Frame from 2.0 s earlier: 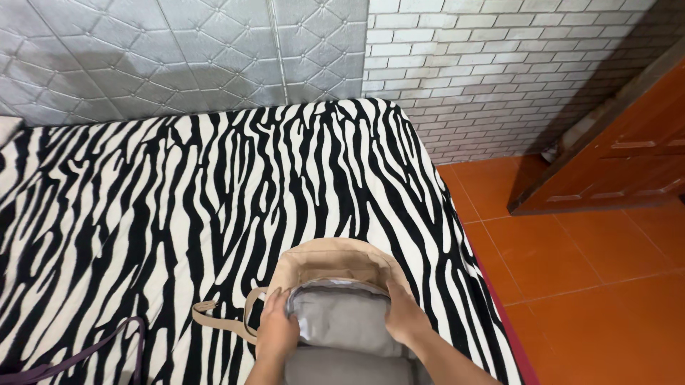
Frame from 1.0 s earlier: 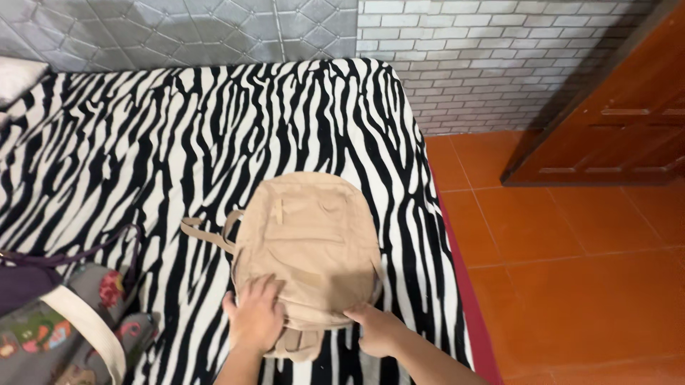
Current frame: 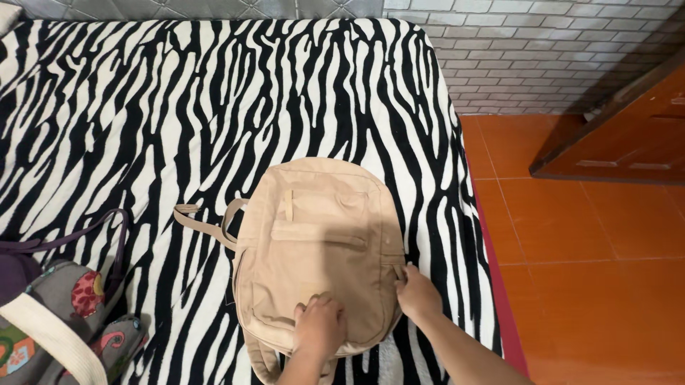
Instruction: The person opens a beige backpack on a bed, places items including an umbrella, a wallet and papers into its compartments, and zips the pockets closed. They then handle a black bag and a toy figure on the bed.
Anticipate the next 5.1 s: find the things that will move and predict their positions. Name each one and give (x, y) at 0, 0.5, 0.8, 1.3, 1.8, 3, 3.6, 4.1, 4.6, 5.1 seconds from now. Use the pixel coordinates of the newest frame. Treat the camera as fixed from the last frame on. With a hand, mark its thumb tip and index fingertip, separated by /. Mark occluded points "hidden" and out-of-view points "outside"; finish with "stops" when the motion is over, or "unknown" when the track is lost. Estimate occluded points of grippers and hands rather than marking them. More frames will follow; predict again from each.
beige backpack: (319, 255) (309, 258) (302, 260) (296, 252) (290, 255) (333, 226) (329, 265) (333, 240) (316, 252) (299, 301)
left hand: (344, 313)/(341, 310) (391, 279)/(389, 281) (377, 272)/(369, 269) (356, 250)/(355, 239) (321, 248)/(319, 235) (278, 178)/(276, 177) (296, 193)/(293, 188) (291, 139)/(281, 133) (259, 129)/(245, 121) (215, 183)/(205, 181)
right hand: (398, 281)/(404, 271) (394, 278)/(391, 282) (382, 275)/(378, 276) (374, 250)/(361, 237) (342, 258)/(324, 239) (384, 154)/(378, 146) (343, 196)/(343, 176) (314, 147)/(310, 128) (307, 126)/(288, 103) (285, 133)/(264, 119)

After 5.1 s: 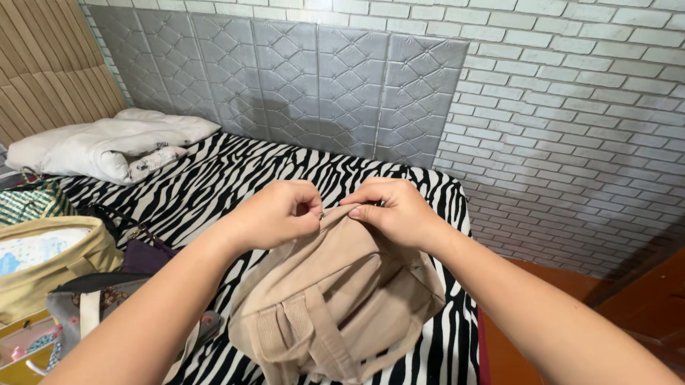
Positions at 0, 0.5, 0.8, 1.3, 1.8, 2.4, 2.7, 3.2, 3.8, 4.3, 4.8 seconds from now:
beige backpack: (334, 294) (343, 301) (345, 295) (342, 275) (330, 294) (320, 270) (357, 270) (358, 255) (338, 241) (391, 289) (491, 311)
left hand: (318, 224)/(313, 223) (344, 197)/(344, 207) (338, 200)/(341, 191) (339, 193)/(342, 197) (338, 188)/(335, 208) (318, 191)/(310, 201) (362, 203)/(354, 196) (352, 190)/(343, 178) (357, 167)/(351, 158) (368, 236)/(342, 224) (433, 226)/(431, 225)
right hand: (352, 212)/(344, 204) (349, 206)/(344, 201) (366, 221)/(357, 198) (369, 194)/(368, 186) (351, 209)/(350, 204) (385, 202)/(390, 197) (376, 206)/(382, 198) (410, 200)/(417, 197) (406, 212)/(416, 191) (443, 224)/(434, 213) (561, 261)/(552, 244)

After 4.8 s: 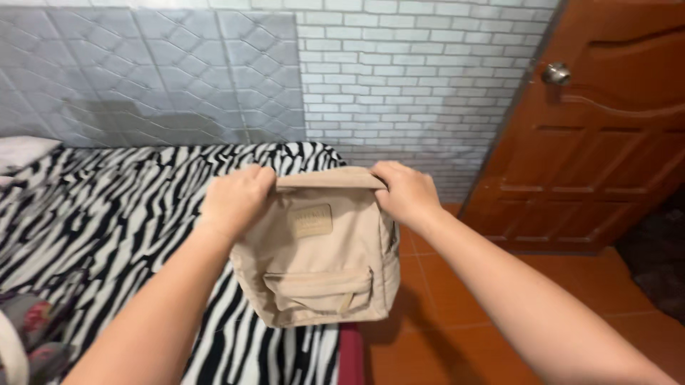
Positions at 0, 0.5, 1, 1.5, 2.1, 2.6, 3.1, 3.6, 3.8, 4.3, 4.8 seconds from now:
beige backpack: (319, 248) (390, 243) (358, 179) (334, 127) (330, 129) (302, 162) (292, 173) (280, 160) stops
left hand: (268, 188)/(264, 187) (344, 167)/(337, 160) (323, 124)/(316, 117) (299, 89)/(292, 84) (295, 124)/(285, 128) (265, 181)/(251, 176) (256, 190)/(240, 182) (228, 163)/(203, 151) (224, 173)/(195, 161) (227, 258)/(177, 255) outside
right hand: (381, 189)/(373, 177) (454, 170)/(446, 163) (402, 128)/(402, 124) (362, 83)/(358, 80) (320, 92)/(311, 94) (286, 143)/(278, 141) (287, 163)/(275, 156) (255, 131)/(240, 117) (244, 132)/(227, 113) (197, 167)/(161, 142) (179, 287)/(108, 261)

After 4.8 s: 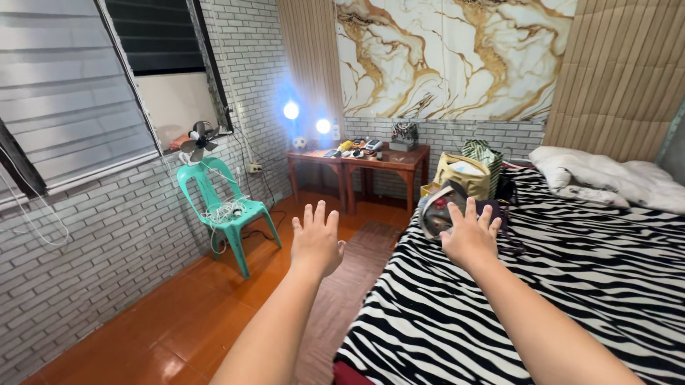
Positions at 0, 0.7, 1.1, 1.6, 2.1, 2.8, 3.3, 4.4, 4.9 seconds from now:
gray cartoon-print tote bag with black lining: (441, 212) (441, 212) (441, 212) (441, 212) (441, 212) (451, 236) (473, 263) (465, 263) (447, 251)
left hand: (342, 245)/(332, 211) (311, 222)/(306, 196) (321, 195)/(320, 174) (360, 180)/(365, 164) (405, 193)/(410, 179) (452, 206)/(453, 207) (463, 237)/(462, 244) (461, 234)/(458, 238) (448, 217)/(456, 214)
right hand: (442, 236)/(452, 204) (393, 214)/(403, 190) (397, 193)/(409, 173) (415, 198)/(431, 182) (449, 212)/(464, 199) (466, 209)/(472, 210) (460, 231)/(468, 227) (467, 226)/(469, 231) (474, 231)/(475, 237)

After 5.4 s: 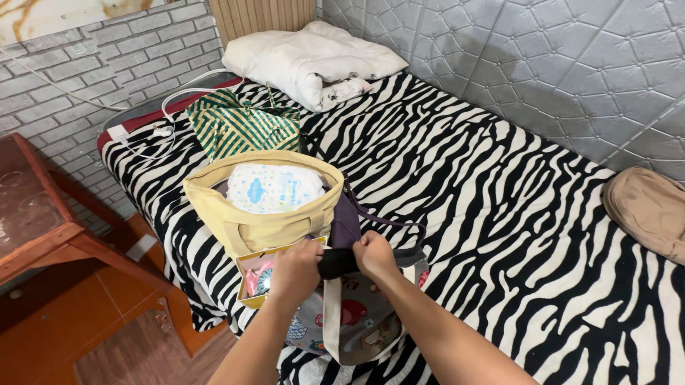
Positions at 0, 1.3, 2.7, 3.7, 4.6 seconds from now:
gray cartoon-print tote bag with black lining: (351, 305) (348, 310) (368, 315) (368, 335) (369, 322)
Spider-Man action figure: hidden hidden (369, 299) (394, 327) (372, 322)
left hand: (317, 260)/(318, 255) (321, 277)/(318, 279) (315, 298)/(335, 256) (366, 313)/(372, 304) (338, 279)/(350, 235)
right hand: (358, 243)/(363, 249) (401, 242)/(404, 243) (391, 295)/(399, 288) (402, 314)/(402, 314) (384, 312)/(397, 304)

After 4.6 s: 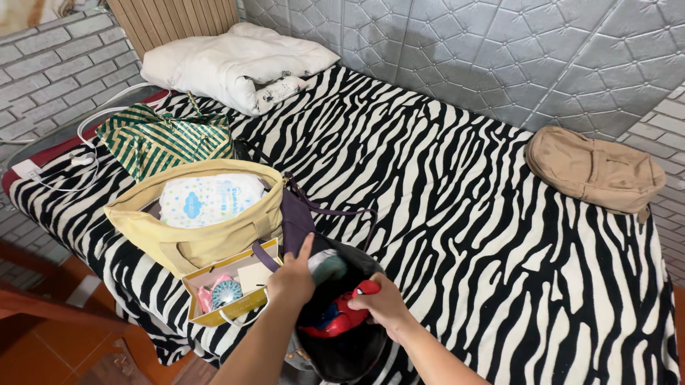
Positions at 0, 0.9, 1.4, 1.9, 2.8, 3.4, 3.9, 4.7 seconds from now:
gray cartoon-print tote bag with black lining: (340, 315) (328, 345) (319, 355) (310, 346) outside hidden hidden hidden
Spider-Man action figure: (342, 314) (373, 336) (401, 351) (459, 368) (294, 340) outside outside outside
left hand: (303, 280)/(308, 233) (307, 333)/(317, 279) (343, 330)/(343, 289) (331, 305)/(329, 290) (257, 348)/(286, 317) outside outside outside
right hand: (352, 302)/(364, 291) (407, 322)/(409, 304) (454, 325)/(447, 305) (510, 319)/(497, 296) (305, 251)/(289, 261) outside outside outside

